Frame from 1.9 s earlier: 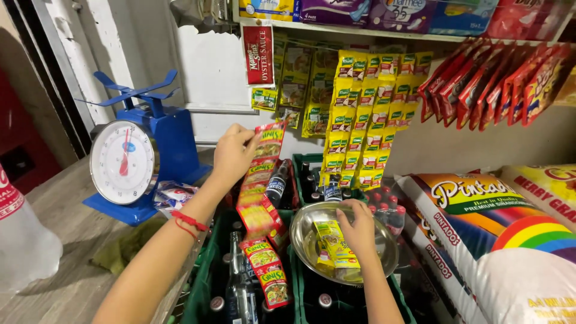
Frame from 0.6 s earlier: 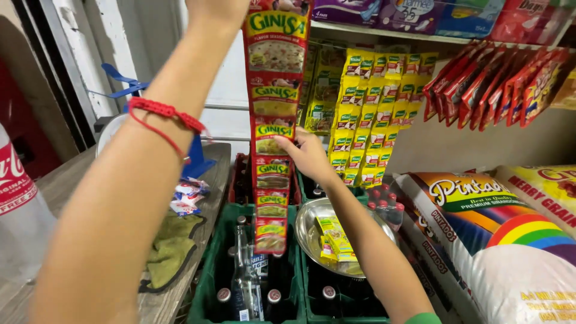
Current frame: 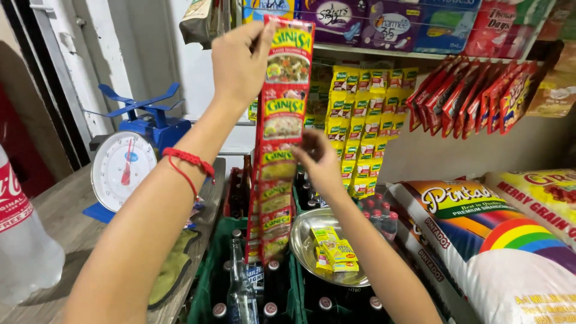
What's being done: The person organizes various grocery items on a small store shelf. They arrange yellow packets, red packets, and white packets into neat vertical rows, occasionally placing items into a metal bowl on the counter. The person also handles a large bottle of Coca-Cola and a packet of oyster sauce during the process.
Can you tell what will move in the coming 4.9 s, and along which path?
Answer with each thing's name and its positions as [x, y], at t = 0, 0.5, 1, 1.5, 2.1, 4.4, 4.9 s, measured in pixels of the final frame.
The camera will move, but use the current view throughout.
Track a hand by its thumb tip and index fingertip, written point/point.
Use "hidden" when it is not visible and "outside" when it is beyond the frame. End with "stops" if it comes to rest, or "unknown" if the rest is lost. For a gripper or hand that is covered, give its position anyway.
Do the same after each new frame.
red Ginisa sachet strip: [279, 148] [286, 151] [286, 167] [342, 172] [416, 178] [325, 180] [338, 185]
left hand: [275, 29]/[257, 56] [257, 44]/[257, 75] [274, 124]/[284, 124] [302, 196]/[311, 193] [313, 275]/[325, 273] [320, 73]/[317, 58] [314, 64]/[309, 82]
right hand: [292, 150]/[297, 139] [311, 79]/[313, 85] [314, 2]/[315, 9] unknown

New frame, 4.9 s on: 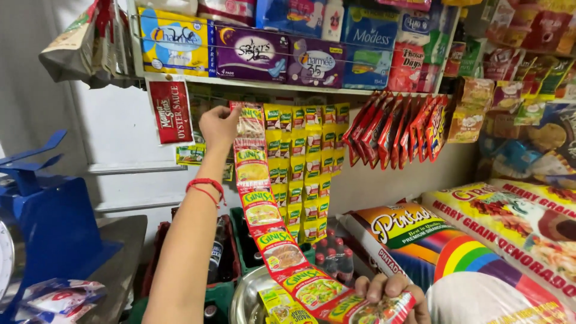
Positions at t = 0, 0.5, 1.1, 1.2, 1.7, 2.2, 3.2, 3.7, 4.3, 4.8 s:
red Ginisa sachet strip: [277, 248] [304, 231] [369, 131] [333, 147] [245, 214] [238, 227] [247, 230] [271, 192] [428, 178] [275, 250]
left hand: [240, 106]/[236, 125] [224, 101]/[233, 120] [225, 169]/[239, 186] [233, 210]/[228, 193] [201, 249]/[198, 268] [209, 246]/[205, 256] [241, 169]/[244, 160] [230, 136]/[231, 141] [302, 135]/[295, 141] [206, 147]/[223, 130]
right hand: [410, 313]/[398, 301] [452, 322]/[428, 301] [406, 72]/[402, 61] [354, 75]/[354, 60] [251, 149]/[269, 128] [245, 193]/[245, 186] [260, 121]/[254, 119] [300, 92]/[302, 65] [432, 7]/outside [260, 72]/[277, 42]

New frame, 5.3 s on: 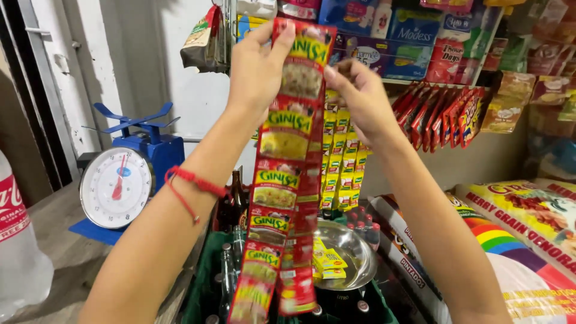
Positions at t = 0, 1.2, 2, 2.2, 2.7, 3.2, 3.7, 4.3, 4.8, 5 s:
red Ginisa sachet strip: [281, 171] [315, 154] [299, 160] [296, 164] [282, 192] [297, 173] [287, 162] [294, 142] [299, 151] [298, 152]
left hand: [291, 26]/[299, 23] outside/[314, 1] outside outside [267, 81]/[260, 82] [300, 96]/[296, 92] [301, 105]/[297, 113] [303, 95]/[296, 103] [304, 113]/[297, 114] [302, 114]/[296, 114]
right hand: [322, 74]/[323, 81] [328, 100]/[324, 83] [309, 104]/[312, 91] [296, 109]/[301, 94] [279, 154]/[280, 140] [302, 138]/[303, 129] [300, 91]/[305, 89] [304, 107]/[306, 104] [303, 124]/[308, 123] [305, 126]/[307, 126]

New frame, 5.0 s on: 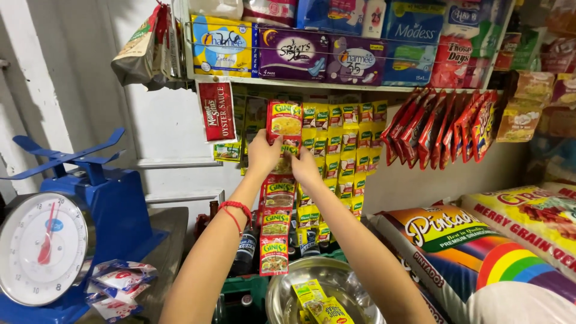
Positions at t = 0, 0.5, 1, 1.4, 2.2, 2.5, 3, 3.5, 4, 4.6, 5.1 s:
red Ginisa sachet strip: [279, 186] [281, 171] stops
left hand: [282, 136]/[275, 137] [283, 96]/[275, 101] [287, 133]/[273, 128] [283, 146]/[253, 124] [271, 234]/[258, 223] [298, 252]/[298, 229] [310, 277]/[307, 264] [324, 293]/[303, 269] [324, 288]/[308, 266] [217, 85]/[210, 100] [218, 78]/[208, 90]
right hand: [286, 152]/[289, 150] [282, 128]/[290, 130] [285, 159]/[290, 151] [328, 247]/[332, 225] [370, 274]/[369, 266] [366, 274]/[363, 265] [370, 273]/[367, 264] [355, 280]/[354, 271] [325, 304]/[336, 289] [332, 297]/[335, 284] [333, 289]/[336, 278]

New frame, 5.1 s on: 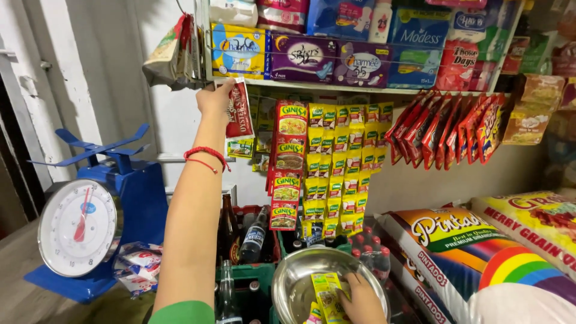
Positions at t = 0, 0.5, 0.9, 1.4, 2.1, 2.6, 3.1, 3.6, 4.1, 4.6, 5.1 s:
yellow Magic Sarap sachet strip: [329, 296] [328, 300] [331, 311] [327, 312] [332, 283] [314, 248] [271, 218] [264, 180] [278, 144] [259, 140] [249, 146]
red oyster sauce packets: [238, 110] [234, 102] [120, 250] [76, 319] [76, 312] stops
left hand: [231, 77]/[221, 89] [223, 71]/[220, 79] [126, 210]/[95, 231] [91, 269]/[76, 259] [317, 296]/[316, 271] [302, 251]/[285, 214] [269, 177]/[277, 187] [259, 97]/[266, 110] [256, 106]/[257, 111] [241, 122]/[245, 135] [248, 127]/[248, 133]
right hand: [337, 290]/[341, 279] [337, 293]/[340, 281] [333, 303]/[339, 290] [323, 303]/[343, 298] [341, 274]/[343, 263] [325, 195]/[328, 191] [291, 209]/[306, 186] [273, 195]/[275, 180] [294, 136]/[296, 123] [273, 122]/[277, 111] [262, 147]/[264, 129]

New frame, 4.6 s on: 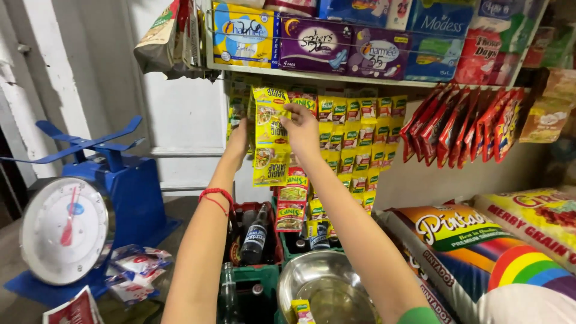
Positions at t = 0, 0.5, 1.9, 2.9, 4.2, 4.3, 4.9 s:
yellow Magic Sarap sachet strip: [271, 137] [260, 144] [276, 139] [274, 146] stops
white and blue sachet strip: [137, 273] [137, 273] [137, 273] [163, 256] [319, 290] [322, 288] [349, 291]
small white and blue sachet: hidden hidden hidden hidden [422, 243] [416, 234] [363, 315]
left hand: [249, 117]/[252, 130] [256, 122]/[255, 128] [264, 171]/[242, 152] [170, 214]/[160, 213] [322, 258]/[321, 255] [322, 255]/[322, 251] [339, 244]/[349, 240]
right hand: [283, 117]/[287, 105] [270, 143]/[272, 124] [380, 259]/[375, 254] [367, 269]/[363, 263] [428, 222]/[418, 232] [421, 215]/[417, 226] [340, 284]/[336, 275]

